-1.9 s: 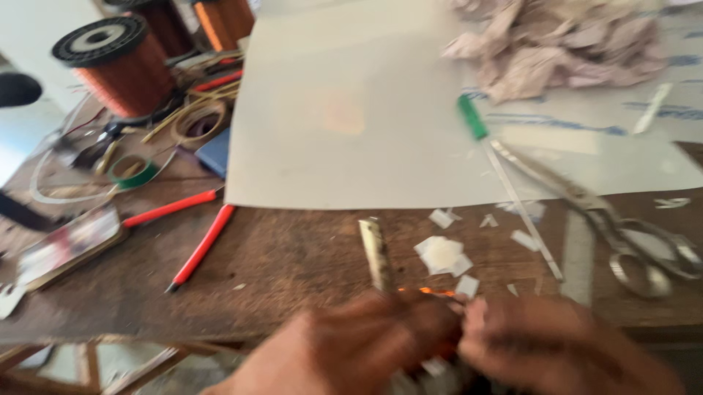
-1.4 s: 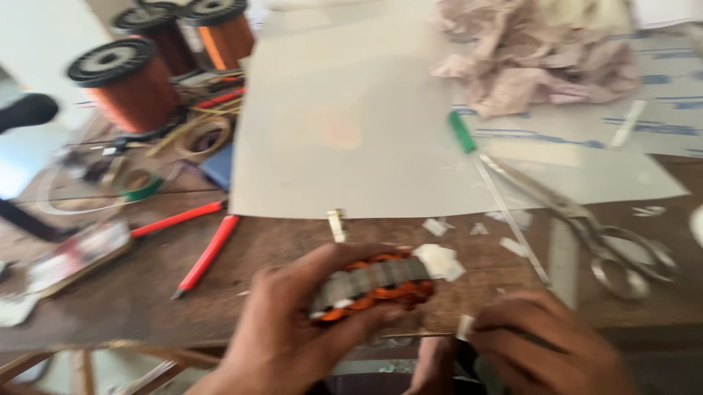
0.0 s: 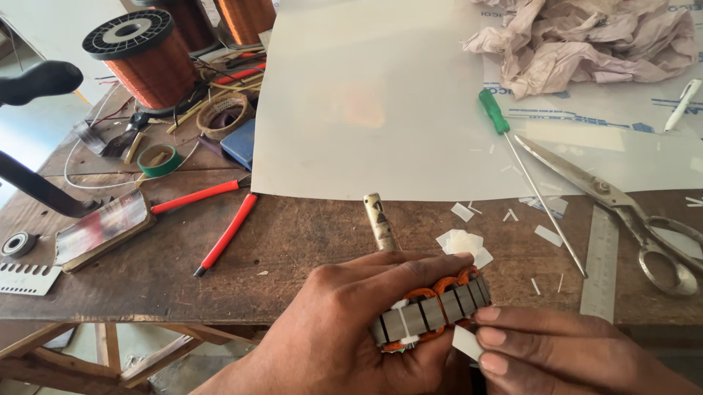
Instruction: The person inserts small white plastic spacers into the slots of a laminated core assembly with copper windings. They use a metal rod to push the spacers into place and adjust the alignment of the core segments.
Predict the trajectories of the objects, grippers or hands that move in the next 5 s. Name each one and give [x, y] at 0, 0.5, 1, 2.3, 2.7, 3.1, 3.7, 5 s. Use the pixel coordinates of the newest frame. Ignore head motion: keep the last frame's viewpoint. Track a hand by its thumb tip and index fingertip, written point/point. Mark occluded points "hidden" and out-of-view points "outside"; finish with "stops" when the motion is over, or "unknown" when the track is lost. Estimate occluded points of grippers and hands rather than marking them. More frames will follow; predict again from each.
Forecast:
laminated stator core with copper windings and shaft: [428, 311] [425, 311] [422, 305] [429, 289] [431, 288] [437, 295] [426, 344] [428, 358]
small white plastic spacer: [467, 342] [451, 338] [450, 319] [452, 298] [456, 296] [458, 314] [457, 378] [451, 392]
left hand: [434, 343]/[460, 258] [433, 340]/[455, 254] [424, 340]/[461, 246] [438, 325]/[458, 239] [447, 337]/[457, 235] [451, 343]/[449, 241] outside/[457, 296] outside/[458, 309]
right hand: [509, 370]/[480, 326] [489, 377]/[467, 338] [486, 369]/[465, 344] [491, 361]/[458, 309] [484, 352]/[458, 305] [496, 362]/[478, 319] [467, 385]/[471, 348] outside/[478, 357]

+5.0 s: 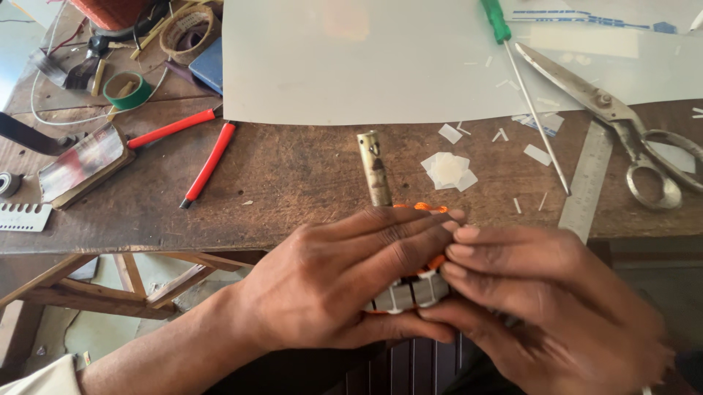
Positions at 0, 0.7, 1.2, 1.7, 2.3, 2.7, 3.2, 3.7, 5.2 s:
laminated stator core with copper windings and shaft: [409, 274] [386, 194] [397, 190] [419, 206] [423, 221] [422, 224] [422, 226] [425, 213] [439, 218]
small white plastic spacer: [428, 302] [343, 217] [362, 215] [393, 233] [399, 248] [397, 253] [397, 256] [411, 239] [427, 250]
small white plastic spacer: hidden [475, 226] [509, 213] [470, 216] [451, 251] [447, 253] [445, 251] [456, 228] [457, 236]
left hand: [437, 341]/[438, 230] [408, 228]/[408, 150] [423, 213]/[434, 161] [445, 236]/[458, 159] [433, 252]/[458, 169] [430, 259]/[452, 173] [433, 262]/[461, 172] [431, 254]/[458, 160] [452, 264]/[454, 158]
right hand: [439, 304]/[454, 272] [485, 257]/[493, 236] [544, 214]/[537, 205] [495, 234]/[498, 216] [475, 302]/[473, 272] [468, 299]/[465, 268] [466, 299]/[463, 268] [481, 286]/[463, 254] [495, 285]/[478, 234]

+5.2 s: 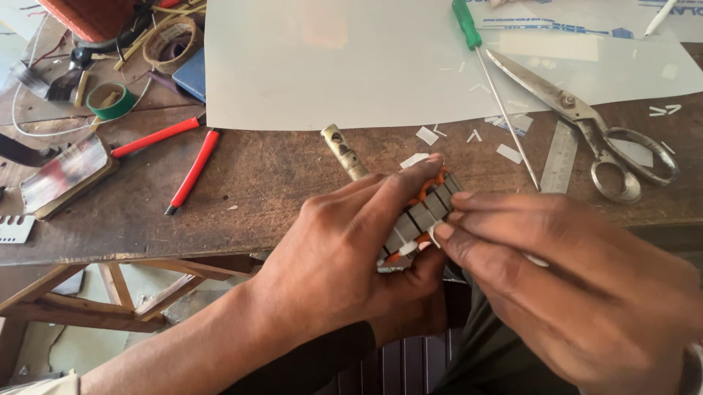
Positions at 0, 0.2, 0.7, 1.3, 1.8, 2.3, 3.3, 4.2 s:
laminated stator core with copper windings and shaft: [418, 216] [419, 223] [410, 276] [405, 279] [403, 279] [336, 191] [375, 198] [401, 235]
small white plastic spacer: [408, 248] [406, 254] [404, 312] [397, 324] [393, 324] hidden hidden hidden
small white plastic spacer: [435, 233] [435, 244] [438, 304] [431, 314] [426, 306] [286, 209] [340, 216] [379, 263]
small white plastic spacer: hidden hidden hidden hidden hidden hidden [465, 225] [433, 264]
left hand: [432, 261]/[430, 159] [434, 265]/[435, 161] [444, 339]/[441, 233] [444, 348]/[445, 235] [449, 345]/[445, 232] [354, 218]/[350, 150] [400, 215]/[415, 163] [418, 265]/[428, 178]
right hand: [473, 278]/[454, 230] [471, 289]/[449, 245] [444, 326]/[439, 268] [451, 304]/[452, 263] [445, 313]/[454, 295] [464, 217]/[465, 165] [490, 234]/[489, 215] [457, 311]/[457, 284]

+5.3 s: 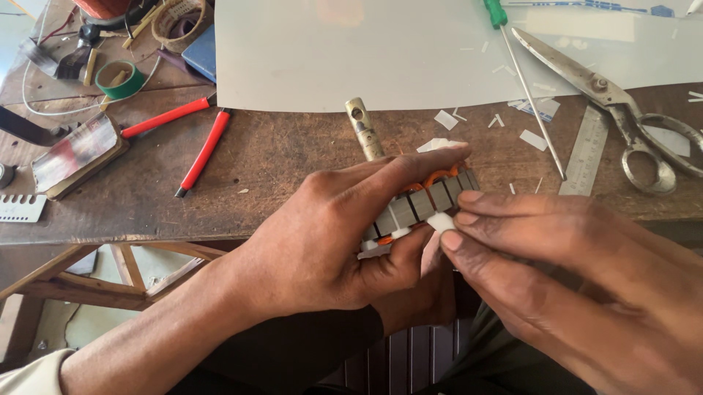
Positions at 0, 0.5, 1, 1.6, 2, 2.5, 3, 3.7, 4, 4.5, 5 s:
laminated stator core with copper windings and shaft: [417, 207] [421, 202] [425, 211] [427, 265] [425, 264] [418, 263] [420, 264] [370, 183] [400, 187] [402, 185] [409, 181]
small white plastic spacer: [400, 233] [403, 232] [409, 241] [421, 306] [413, 307] [408, 305] [407, 303] hidden hidden hidden hidden
small white plastic spacer: [440, 223] [436, 216] [441, 228] [457, 300] [449, 299] [444, 294] [442, 293] [377, 235] [352, 212] [356, 207] [371, 196]
small white plastic spacer: hidden hidden hidden hidden hidden hidden hidden hidden hidden [475, 213] [516, 203]
left hand: [429, 246]/[457, 143] [428, 236]/[443, 139] [439, 254]/[444, 141] [470, 327]/[470, 208] [466, 334]/[466, 208] [462, 327]/[458, 210] [459, 327]/[453, 214] [387, 215]/[388, 142] [413, 219]/[410, 144] [418, 225]/[424, 142] [428, 201]/[440, 142]
right hand: [473, 294]/[438, 253] [487, 282]/[459, 237] [448, 251]/[438, 210] [472, 298]/[473, 272] [467, 298]/[471, 261] [458, 292]/[457, 267] [457, 301]/[465, 276] [454, 241]/[455, 179] [465, 242]/[470, 186] [487, 232]/[485, 198] [533, 214]/[544, 190]

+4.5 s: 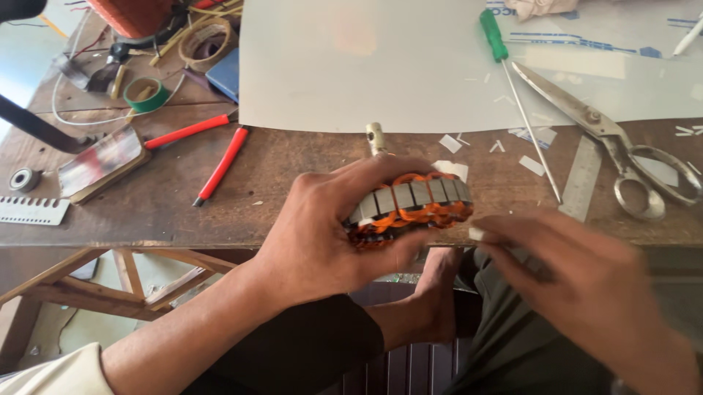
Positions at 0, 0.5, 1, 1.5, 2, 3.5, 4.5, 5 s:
laminated stator core with copper windings and shaft: [409, 203] [415, 199] [434, 216] [441, 232] [438, 228] [444, 224] [445, 224] [442, 215]
small white plastic spacer: [365, 222] [378, 212] [409, 239] [418, 257] [422, 252] [429, 247] [429, 248] [428, 238]
small white plastic spacer: [477, 233] [516, 224] [486, 248] [466, 263] [469, 246] [470, 239] [465, 240] [462, 231]
left hand: [423, 242]/[430, 164] [433, 219]/[444, 164] [459, 250]/[462, 172] [450, 262]/[471, 176] [439, 263]/[470, 172] [450, 259]/[463, 175] [457, 258]/[462, 177] [446, 246]/[460, 172]
right hand: [487, 252]/[486, 218] [531, 235]/[543, 213] [511, 272]/[511, 248] [482, 307]/[480, 276] [481, 293]/[481, 263] [488, 291]/[464, 266] [507, 318]/[478, 275] [485, 275]/[463, 224]

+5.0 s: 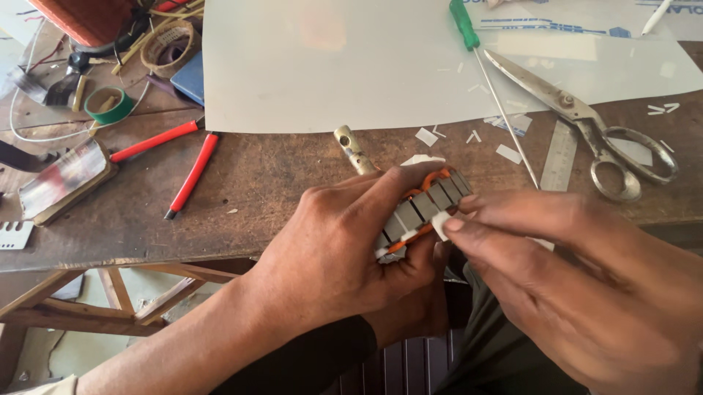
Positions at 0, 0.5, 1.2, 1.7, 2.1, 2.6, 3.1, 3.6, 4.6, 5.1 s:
laminated stator core with copper windings and shaft: [422, 211] [428, 215] [427, 274] [423, 283] [424, 286] [410, 272] [368, 229] [364, 204] [384, 213] [388, 205]
small white plastic spacer: [409, 235] [416, 242] [418, 309] [411, 327] [411, 332] [388, 308] hidden hidden hidden hidden
small white plastic spacer: [442, 225] [446, 234] [454, 301] [446, 320] [449, 318] [424, 301] hidden hidden hidden hidden
white pen: [656, 18] [656, 18] [656, 18] [656, 18] [656, 18] [656, 18] [656, 18] [656, 18] [649, 112] [647, 139]
left hand: [427, 241]/[436, 165] [438, 245]/[434, 174] [463, 337]/[447, 229] [464, 348]/[456, 236] [463, 354]/[460, 236] [461, 330]/[447, 215] [373, 254]/[374, 166] [349, 241]/[366, 108] [386, 236]/[394, 175] [396, 231]/[397, 171]
right hand: [467, 268]/[442, 218] [480, 277]/[472, 230] [461, 320]/[455, 259] [465, 316]/[468, 286] [464, 314]/[467, 296] [476, 298]/[499, 210] [470, 199]/[471, 156] [504, 145]/[508, 110] unknown

